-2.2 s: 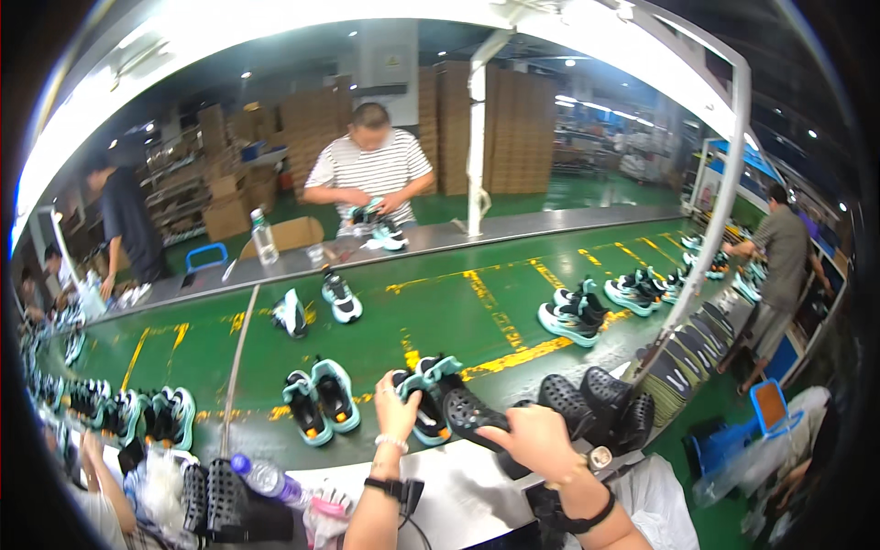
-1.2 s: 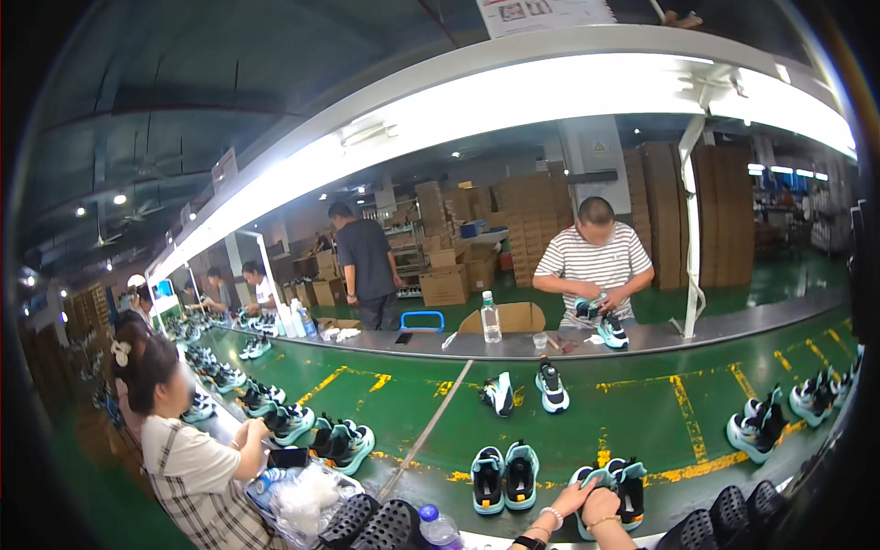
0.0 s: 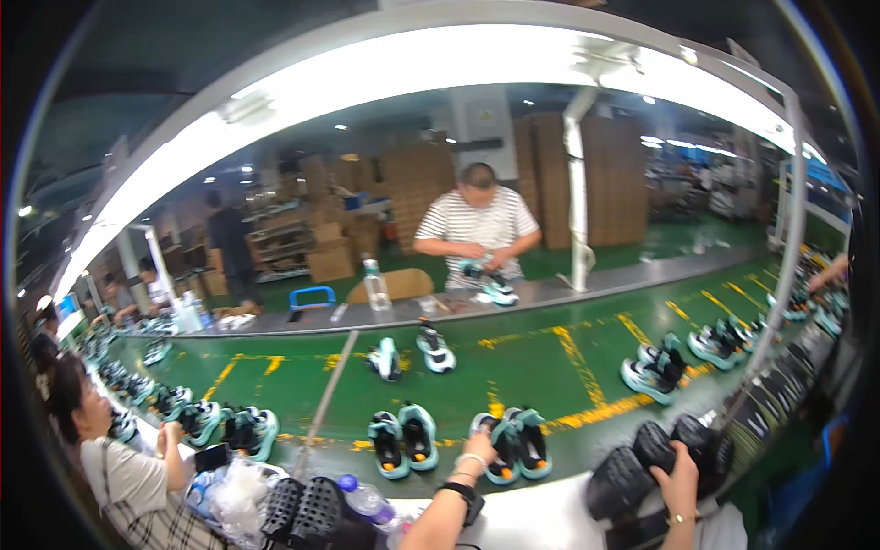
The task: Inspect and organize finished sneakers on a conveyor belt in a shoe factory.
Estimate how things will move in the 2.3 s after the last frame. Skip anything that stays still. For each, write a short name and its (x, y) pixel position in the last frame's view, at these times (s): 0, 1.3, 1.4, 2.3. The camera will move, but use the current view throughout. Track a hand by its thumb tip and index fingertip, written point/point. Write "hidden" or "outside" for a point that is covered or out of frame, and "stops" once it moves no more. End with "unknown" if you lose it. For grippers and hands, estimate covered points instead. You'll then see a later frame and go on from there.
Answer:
black and mint sneaker: (529, 443) (522, 438) (522, 435) (627, 490)
left hand: (491, 452)/(486, 422) (519, 469)/(515, 463) (520, 469)/(514, 463) unknown
right hand: (652, 472)/(672, 444) (512, 437)/(513, 437) (511, 438)/(513, 438) (546, 527)/(541, 524)

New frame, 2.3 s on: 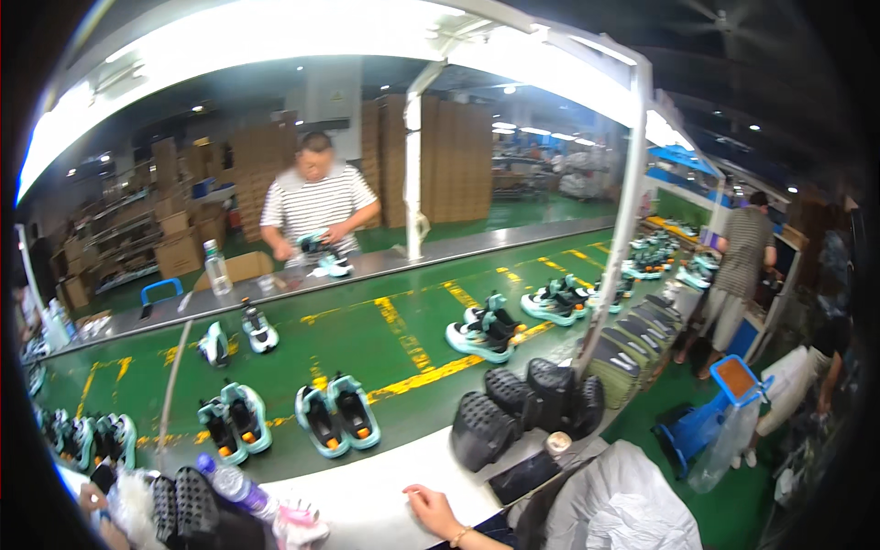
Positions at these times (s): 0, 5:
right hand: (408, 496)/(403, 494) (441, 481)/(435, 476)

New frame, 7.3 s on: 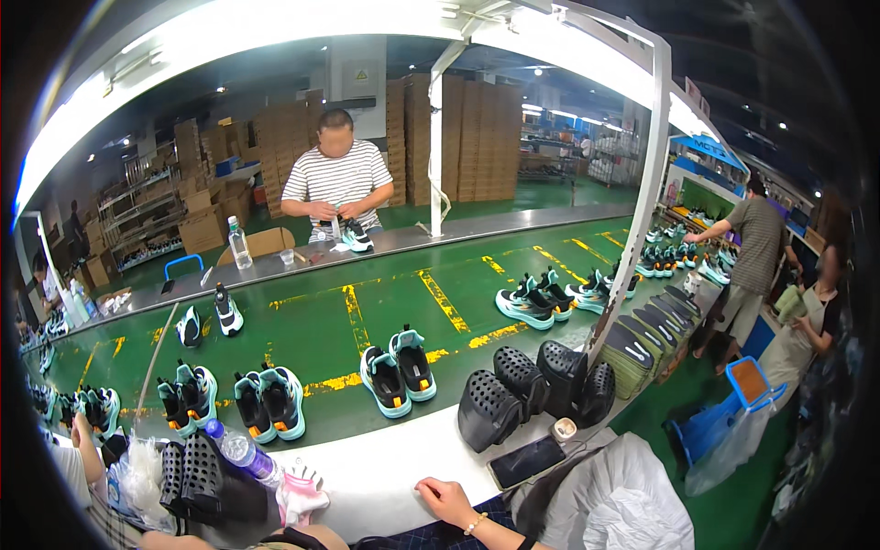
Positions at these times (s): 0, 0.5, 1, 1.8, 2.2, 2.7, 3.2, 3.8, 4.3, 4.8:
black and mint sneaker: (413, 366) (413, 366) (413, 366) (413, 366) (413, 366) (413, 366) (413, 366) (413, 366) (407, 339) (402, 359)
black perforated shoe insert: (492, 396) (492, 396) (492, 396) (492, 396) (511, 393) (421, 401) hidden hidden hidden hidden
black perforated shoe insert: (518, 371) (518, 371) (518, 371) (518, 371) (518, 371) (518, 371) (518, 371) (544, 369) (552, 331) (421, 376)
right hand: (419, 488)/(417, 487) (422, 490)/(423, 486) (424, 487)/(422, 481) (482, 395)/(491, 394) (501, 404)/(531, 401) (403, 393)/(431, 385) (378, 374)/(384, 380) (540, 370)/(554, 350) (539, 353)/(554, 331) (413, 374)/(426, 365)

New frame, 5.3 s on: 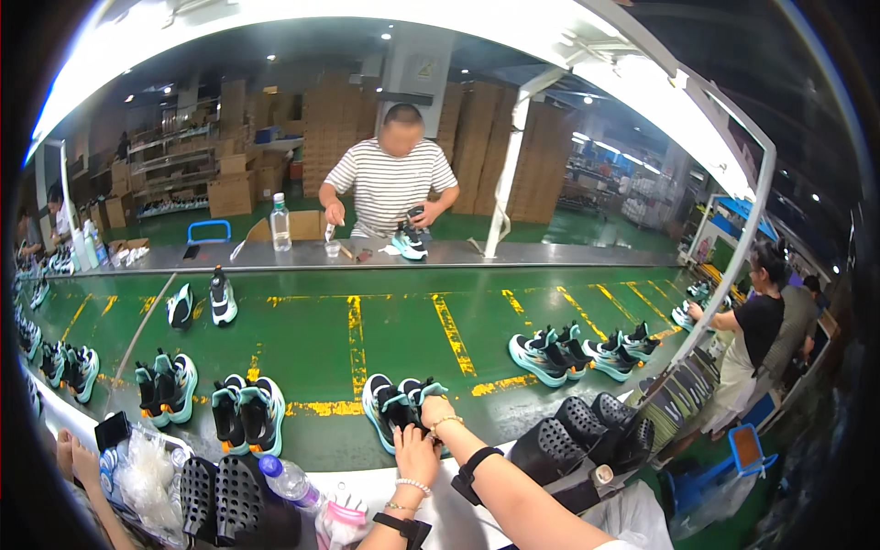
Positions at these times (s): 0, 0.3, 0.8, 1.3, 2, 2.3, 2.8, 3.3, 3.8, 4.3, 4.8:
black and mint sneaker: (425, 407) (409, 398) (416, 400) stops
left hand: (439, 443)/(430, 435) (420, 430)/(413, 420) (443, 449)/(450, 460) (452, 454)/(452, 457) (456, 452)/(460, 454) (461, 452)/(465, 454) (466, 453)/(466, 456) (469, 452)/(474, 454) (476, 451)/(477, 452) (479, 447)/(483, 450) (480, 443)/(485, 443)
right hand: (422, 408)/(423, 404) (419, 417)/(420, 401) (459, 468)/(455, 462) (462, 466)/(458, 461) (466, 464)/(462, 461) (470, 464)/(466, 464) (473, 462)/(470, 456) (477, 463)/(474, 456) (482, 461)/(479, 454) (487, 460)/(483, 454) (492, 457)/(488, 453)

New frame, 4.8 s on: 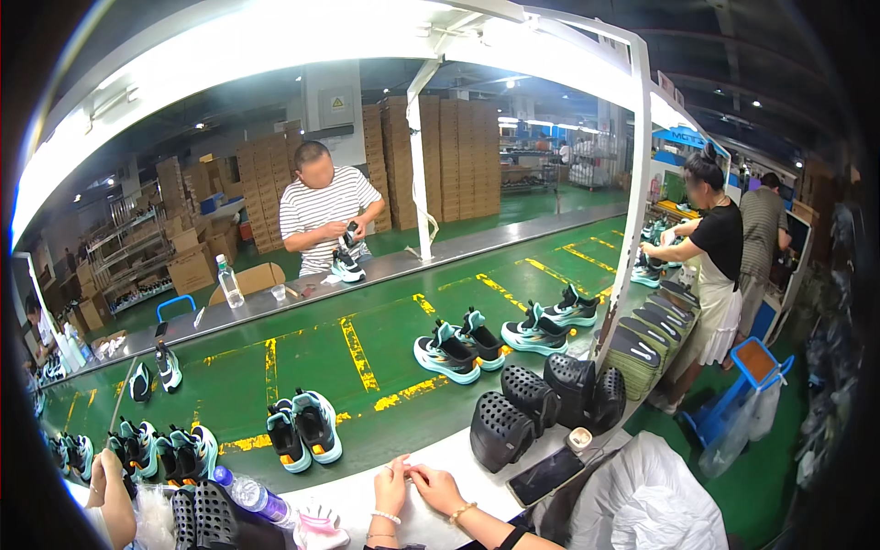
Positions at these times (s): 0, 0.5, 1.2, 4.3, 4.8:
left hand: (395, 461)/(406, 460) (401, 459)/(411, 456) (427, 456)/(432, 454) (449, 438)/(457, 444) (457, 436)/(464, 436)
right hand: (411, 475)/(408, 470) (418, 471)/(416, 469) (438, 464)/(432, 467) unknown

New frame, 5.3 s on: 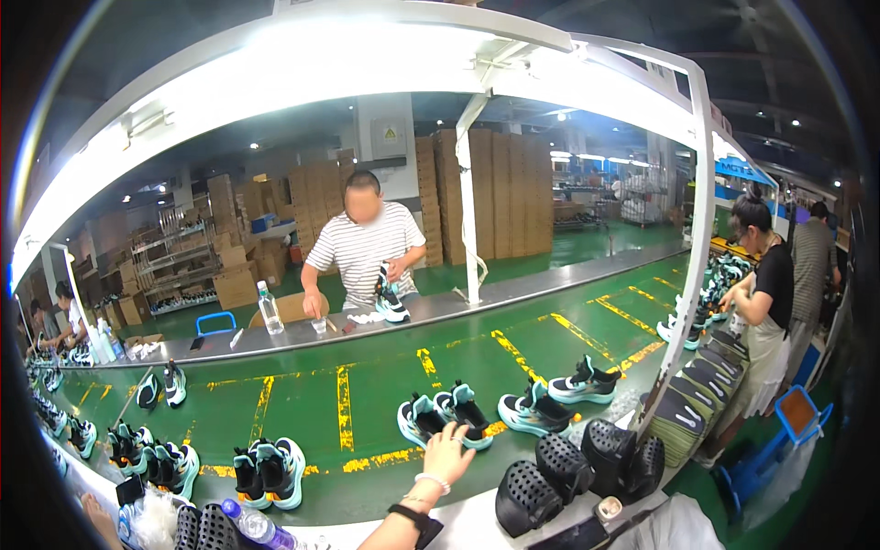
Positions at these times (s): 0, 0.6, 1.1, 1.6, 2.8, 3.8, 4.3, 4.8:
black and mint sneaker: (425, 425) (412, 461) (414, 466) (419, 470) (416, 467) (399, 460) stops
black and mint sneaker: (465, 414) (447, 454) (442, 457) (442, 457) (442, 457) (434, 458) (421, 450) (446, 452)
black perforated shoe insert: (531, 488) (531, 488) (542, 474) (569, 461) hidden hidden hidden hidden
black perforated shoe insert: (562, 461) (562, 461) (562, 461) (562, 461) (562, 461) (515, 449) hidden hidden
left hand: (471, 450)/(463, 427) (458, 482)/(451, 475) (403, 446)/(395, 437) (402, 448)/(394, 444) (417, 467)/(395, 439) (443, 489)/(437, 470) (440, 492)/(431, 483) (465, 496)/(449, 480)
right hand: outside outside (539, 484)/(566, 480) (551, 489)/(591, 485) (445, 492)/(441, 470) (522, 477)/(538, 447) (429, 454)/(430, 458) (441, 459)/(440, 456)

